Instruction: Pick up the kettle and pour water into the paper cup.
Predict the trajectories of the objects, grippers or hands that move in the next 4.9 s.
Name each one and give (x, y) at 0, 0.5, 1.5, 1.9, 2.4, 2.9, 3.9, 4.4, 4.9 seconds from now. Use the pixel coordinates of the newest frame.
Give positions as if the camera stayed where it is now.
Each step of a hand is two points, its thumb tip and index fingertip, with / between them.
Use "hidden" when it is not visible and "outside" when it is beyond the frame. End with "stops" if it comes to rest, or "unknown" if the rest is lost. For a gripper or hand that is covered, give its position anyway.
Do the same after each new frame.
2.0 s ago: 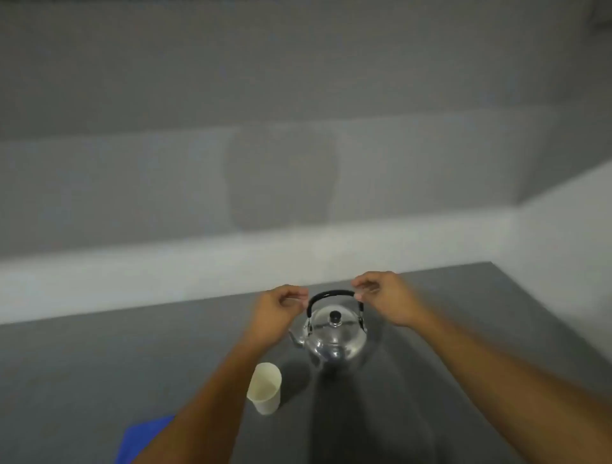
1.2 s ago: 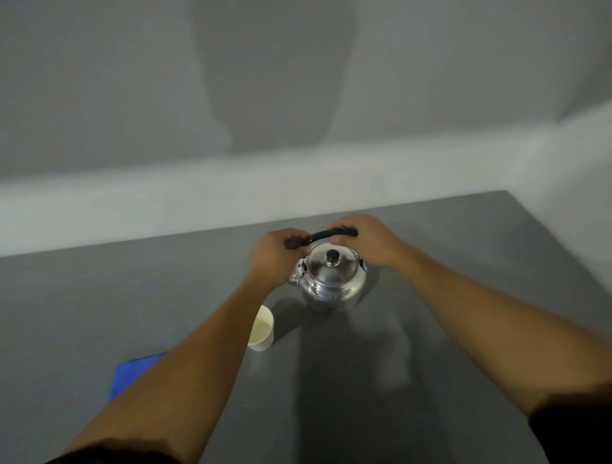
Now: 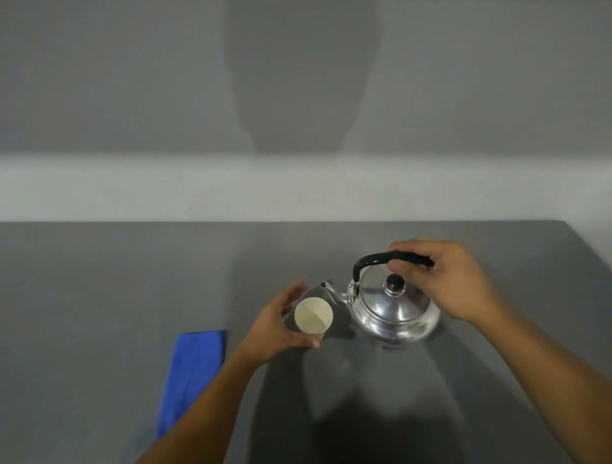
silver kettle with black handle: (393, 303) (394, 326) (394, 318) (397, 314) (397, 314) (397, 311) (399, 309) (400, 320) (400, 319)
left hand: (320, 349)/(304, 286) (321, 344)/(310, 302) (321, 340)/(310, 306) (320, 342)/(311, 307) (319, 343)/(310, 307) (318, 344)/(310, 309) (320, 343)/(310, 308) (320, 343)/(309, 307) (282, 331)/(285, 291)
right hand: (390, 266)/(386, 255) (365, 286)/(361, 279) (350, 282)/(350, 283) (353, 282)/(351, 283) (349, 284)/(350, 285) (346, 282)/(346, 283) (342, 281)/(345, 280) (363, 282)/(360, 280) (384, 285)/(387, 283)

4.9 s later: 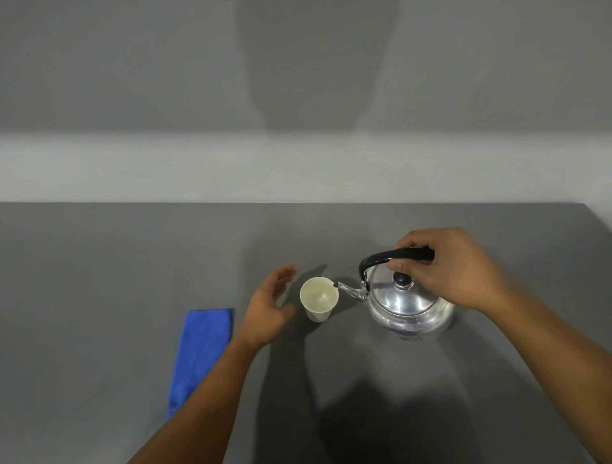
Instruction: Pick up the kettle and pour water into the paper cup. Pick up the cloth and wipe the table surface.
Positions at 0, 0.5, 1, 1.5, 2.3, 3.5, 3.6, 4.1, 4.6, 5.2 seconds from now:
silver kettle with black handle: (406, 298) (405, 272) (394, 256) (390, 256) (396, 260) stops
folded blue cloth: (200, 357) (200, 357) (200, 357) (200, 357) (200, 357) (202, 364) (201, 365) (211, 363) (326, 413) (354, 432)
left hand: (287, 310)/(291, 271) (386, 248)/(391, 233) (385, 231)/(390, 223) (385, 232)/(387, 223) (330, 250)/(330, 243) (198, 384)/(176, 370) (195, 384)/(181, 378) (194, 380)/(189, 374) (294, 400)/(296, 385) (272, 401)/(271, 381)
right hand: (391, 264)/(393, 261) (410, 241)/(421, 236) (424, 224)/(422, 216) (418, 224)/(411, 217) (383, 221)/(377, 220) (211, 338)/(221, 323) (211, 339)/(219, 329) (239, 351)/(250, 351) (360, 424)/(365, 413) (369, 413)/(384, 391)

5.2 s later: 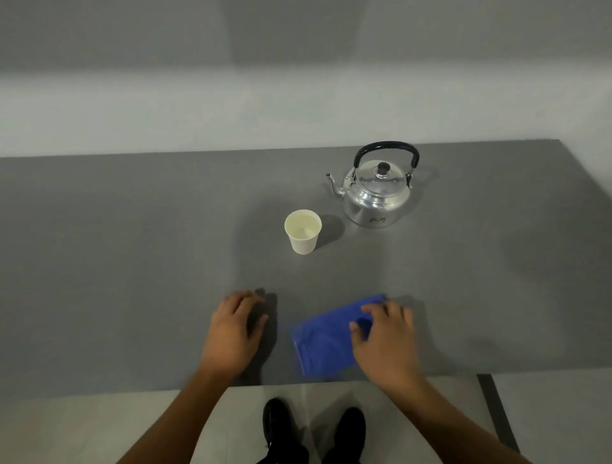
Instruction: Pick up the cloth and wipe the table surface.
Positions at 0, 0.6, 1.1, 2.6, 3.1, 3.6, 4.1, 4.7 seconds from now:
folded blue cloth: (337, 337) (352, 348) (345, 323) (375, 276) (370, 269) (365, 292) (358, 306) (355, 311)
left hand: (263, 320)/(261, 304) (249, 313)/(235, 287) (251, 312)/(237, 286) (243, 322)/(239, 291) stops
right hand: (351, 322)/(365, 306) (343, 367)/(351, 322) (330, 333)/(335, 297) (386, 284)/(365, 266) (381, 277)/(363, 258) (378, 300)/(354, 288) (374, 316)/(346, 299) (366, 319)/(343, 302)

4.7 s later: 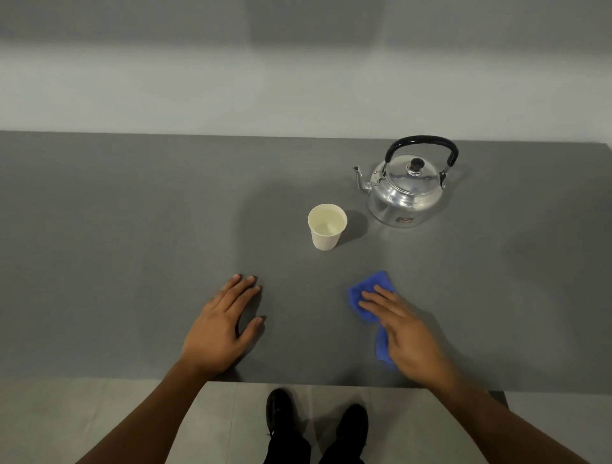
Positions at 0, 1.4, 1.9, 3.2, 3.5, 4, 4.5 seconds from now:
folded blue cloth: (377, 314) (348, 299) (346, 304) (286, 347) (289, 309) (251, 320) (253, 327)
left hand: (260, 314)/(256, 283) (259, 314)/(255, 283) (259, 314)/(255, 283) (293, 355)/(298, 316) (302, 303)/(297, 272) (259, 321)/(265, 295) (258, 329)/(268, 308)
right hand: (387, 323)/(364, 303) (357, 311)/(336, 288) (359, 313)/(334, 299) (362, 318)/(355, 286) stops

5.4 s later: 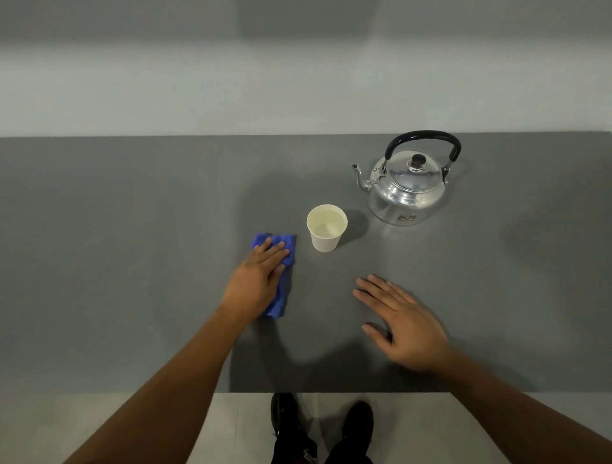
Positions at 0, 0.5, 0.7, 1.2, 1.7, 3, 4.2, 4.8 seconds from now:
folded blue cloth: (274, 273) (247, 257) (282, 259) (246, 255) (264, 302) (354, 317) (318, 312) (346, 332)
left hand: (281, 266)/(286, 250) (253, 251)/(258, 239) (289, 250)/(295, 235) (253, 249)/(257, 237) (267, 302)/(280, 281) (362, 314)/(368, 288) (329, 304)/(333, 276) (307, 331)/(299, 318)
right hand: (365, 322)/(358, 286) (365, 323)/(358, 286) (365, 323)/(358, 286) (363, 322)/(358, 286) (364, 322)/(358, 285) (397, 307)/(390, 279) (397, 308)/(390, 279) (382, 287)/(382, 266)

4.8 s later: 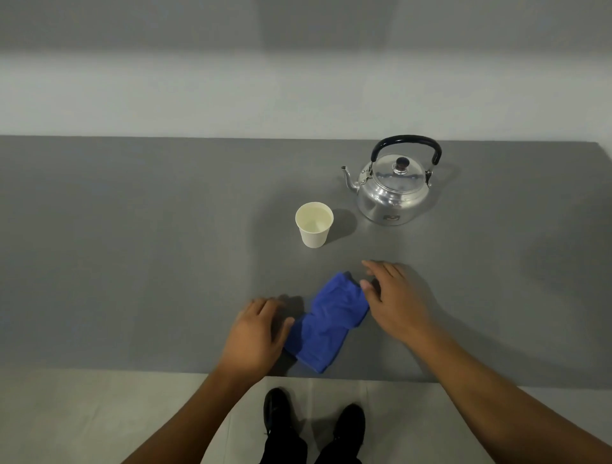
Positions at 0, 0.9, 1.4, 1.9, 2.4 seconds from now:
folded blue cloth: (328, 321) (305, 302) (207, 272) (188, 263) (196, 264)
left hand: (291, 318)/(285, 307) (276, 306)/(260, 291) (171, 266)/(172, 259) (154, 268)/(160, 255) (176, 265)/(182, 246)
right hand: (365, 281)/(367, 262) (338, 296)/(344, 288) (246, 277)/(251, 267) (230, 267)/(221, 261) (244, 259)/(240, 250)

